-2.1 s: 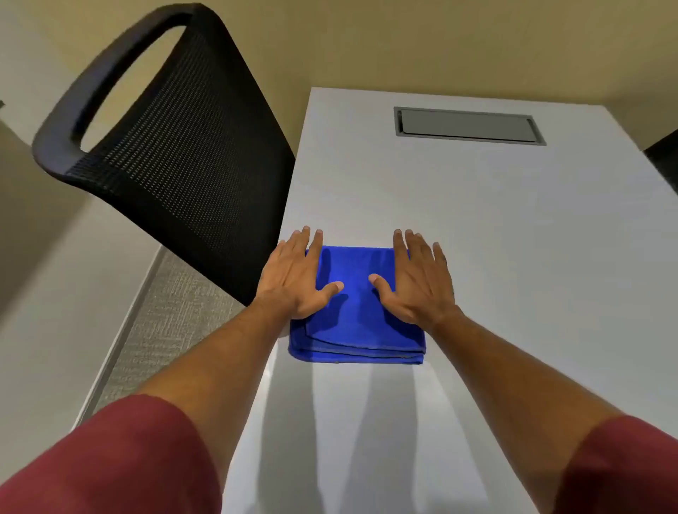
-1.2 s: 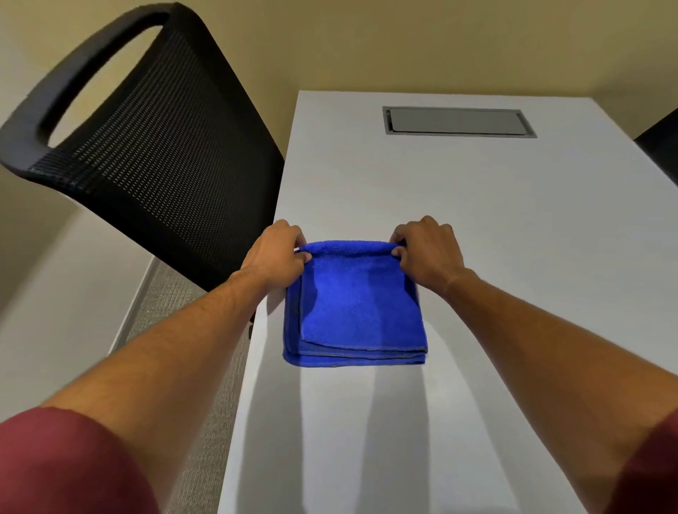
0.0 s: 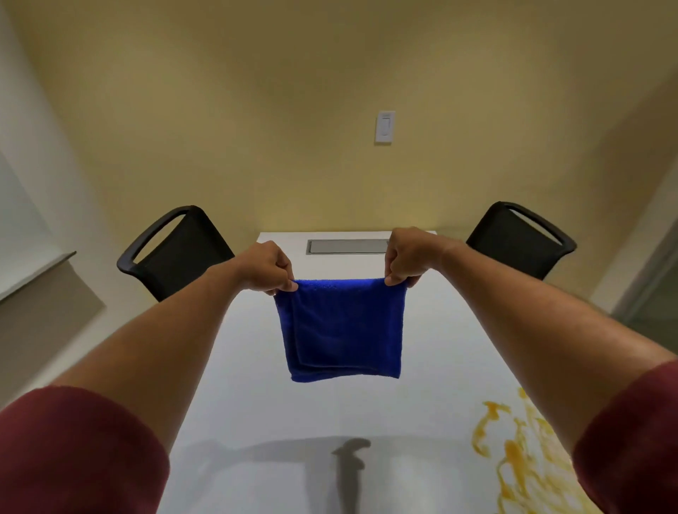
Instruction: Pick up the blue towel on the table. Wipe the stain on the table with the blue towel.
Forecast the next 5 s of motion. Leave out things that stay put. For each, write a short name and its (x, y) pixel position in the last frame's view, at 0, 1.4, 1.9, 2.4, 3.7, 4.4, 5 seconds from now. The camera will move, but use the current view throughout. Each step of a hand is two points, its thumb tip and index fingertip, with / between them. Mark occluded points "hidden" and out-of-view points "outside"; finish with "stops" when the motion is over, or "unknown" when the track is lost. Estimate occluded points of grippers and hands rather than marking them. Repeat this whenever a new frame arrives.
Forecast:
blue towel: (343, 327) (544, 480) (571, 460) (522, 450) (509, 433) (533, 433) (541, 439)
left hand: (291, 287)/(288, 292) (467, 429)/(464, 433) (505, 437)/(504, 442) (469, 405)/(467, 408) (442, 417)/(426, 391) stops
right hand: (398, 280)/(396, 281) (609, 419)/(601, 419) (610, 414)/(603, 415) (550, 397)/(545, 399) (470, 419)/(465, 391) (515, 408)/(522, 386) (517, 426)/(516, 398)

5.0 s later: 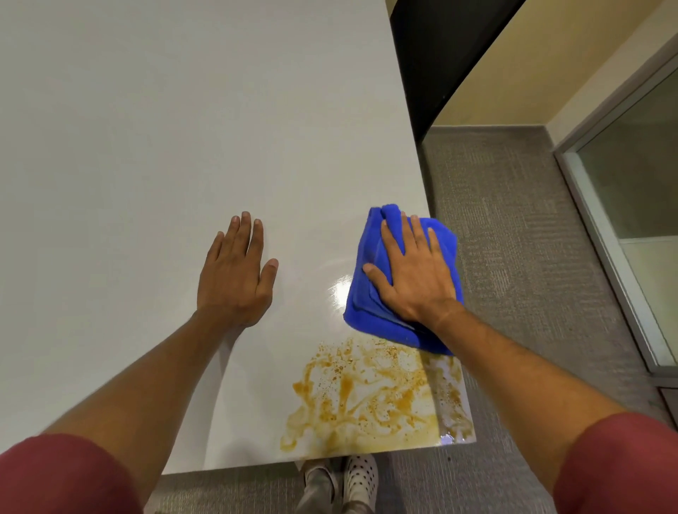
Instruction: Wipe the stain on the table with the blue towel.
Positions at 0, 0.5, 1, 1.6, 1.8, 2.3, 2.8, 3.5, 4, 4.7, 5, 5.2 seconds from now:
blue towel: (405, 280) (402, 271) (402, 301) (367, 338) (363, 366) (366, 387) (368, 403) (411, 416) (419, 401) stops
left hand: (269, 260)/(253, 221) (270, 260)/(254, 222) (263, 282)/(246, 245) (251, 326)/(238, 284) (244, 342)/(230, 300) (242, 346)/(229, 303) (241, 346)/(227, 304) (245, 345)/(229, 304) (252, 351)/(232, 309) (259, 352)/(245, 306) stops
right hand: (372, 267)/(390, 228) (373, 246)/(398, 208) (356, 280)/(368, 238) (308, 342)/(305, 293) (303, 381)/(294, 328) (301, 388)/(306, 330) (305, 401)/(318, 343) (366, 413)/(378, 362) (409, 376)/(438, 341) (377, 379)/(406, 331) (397, 378)/(432, 339) (383, 376)/(406, 343)

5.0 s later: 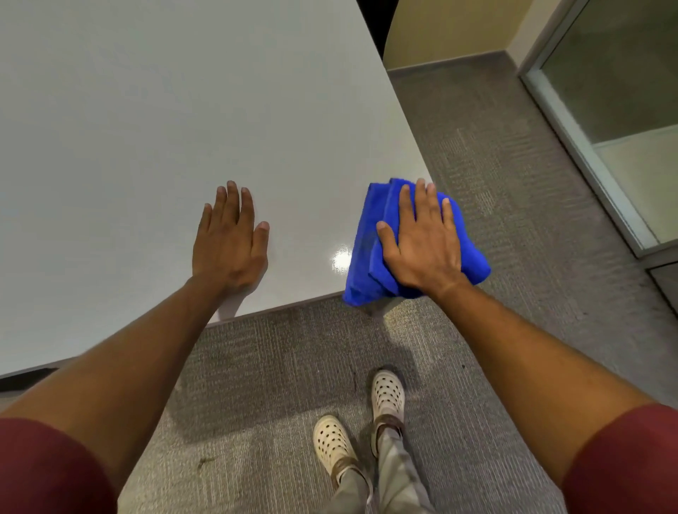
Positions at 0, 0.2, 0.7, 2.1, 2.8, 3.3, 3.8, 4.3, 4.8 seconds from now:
blue towel: (408, 242) (405, 241) (384, 255) (381, 259) (374, 258) (425, 243) (425, 251) (424, 249) (402, 210)
left hand: (260, 222)/(241, 190) (261, 222)/(242, 189) (268, 228)/(247, 195) (276, 243)/(253, 208) (277, 242)/(253, 209) (276, 243)/(253, 209) (278, 243)/(254, 209) (279, 237)/(256, 208) (291, 187)/(274, 157)
right hand: (385, 222)/(411, 188) (373, 220)/(389, 195) (316, 296)/(331, 236) (324, 297)/(331, 240) (324, 297)/(322, 245) (418, 274)/(413, 228) (396, 281)/(384, 240) (416, 238)/(441, 202) (392, 175)/(419, 148)

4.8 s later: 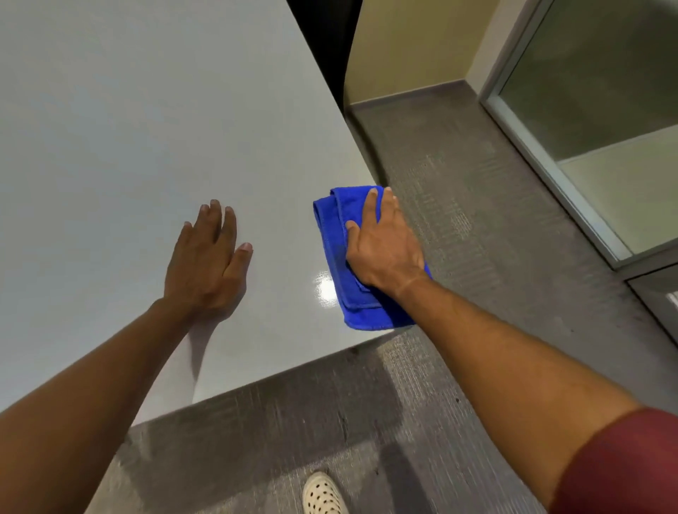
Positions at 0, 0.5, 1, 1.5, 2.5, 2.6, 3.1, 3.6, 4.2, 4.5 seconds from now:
blue towel: (368, 258) (371, 265) (340, 184) (337, 175) (342, 192) (342, 201) (338, 186) (327, 168) (333, 159) (357, 210)
left hand: (242, 244)/(225, 211) (246, 234)/(229, 198) (251, 208)/(231, 177) (255, 206)/(230, 176) stops
right hand: (353, 223)/(379, 192) (359, 227)/(382, 199) (334, 153)/(351, 128) (331, 142)/(345, 117) (339, 162)/(349, 137) (338, 169)/(352, 143) (330, 156)/(349, 130) (298, 149)/(315, 120) (329, 132)/(350, 115) (357, 175)/(375, 159)

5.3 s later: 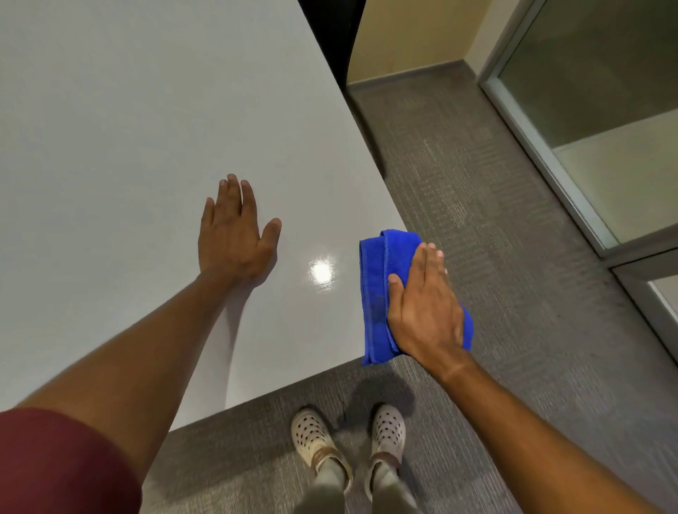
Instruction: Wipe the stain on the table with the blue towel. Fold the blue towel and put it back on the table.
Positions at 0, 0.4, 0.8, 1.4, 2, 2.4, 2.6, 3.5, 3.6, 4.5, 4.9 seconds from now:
blue towel: (406, 297) (375, 301) (342, 307) (340, 306) (341, 307) (340, 315) (340, 314) hidden hidden hidden hidden
left hand: (271, 221)/(239, 185) (271, 222)/(240, 187) (268, 232)/(249, 202) (264, 265)/(253, 245) (264, 264)/(262, 260) (246, 272)/(243, 270) (233, 273)/(230, 264) unknown
right hand: (396, 278)/(425, 247) (327, 295)/(357, 255) (277, 295)/(309, 249) (366, 230)/(357, 219) (365, 229)/(360, 227) (378, 219)/(374, 220) (398, 215)/(391, 215) unknown

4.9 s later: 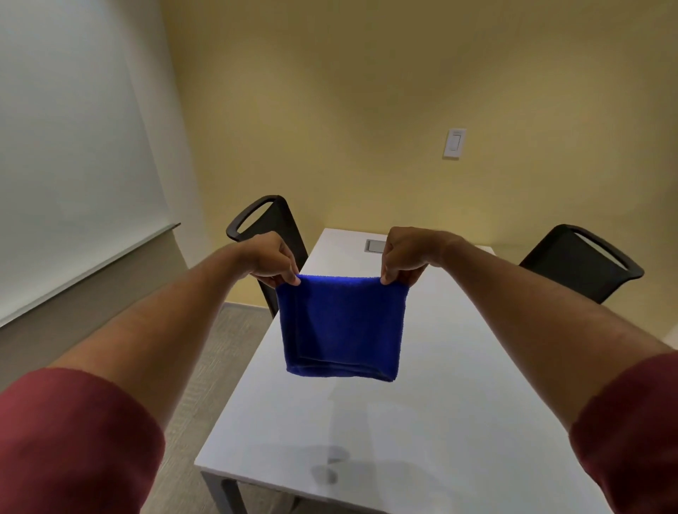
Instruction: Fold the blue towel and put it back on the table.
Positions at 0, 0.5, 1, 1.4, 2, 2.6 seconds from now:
blue towel: (342, 326) (334, 287) (318, 288) (308, 293) (313, 325) (315, 334)
left hand: (294, 279)/(296, 279) (300, 258)/(301, 258) (292, 263)/(291, 263) (283, 283)/(282, 282) (296, 298)/(298, 298) (298, 301)/(300, 301)
right hand: (387, 278)/(387, 276) (371, 259)/(372, 260) (352, 264)/(351, 267) (340, 284)/(339, 287) (347, 300)/(346, 303) (346, 305)/(342, 308)

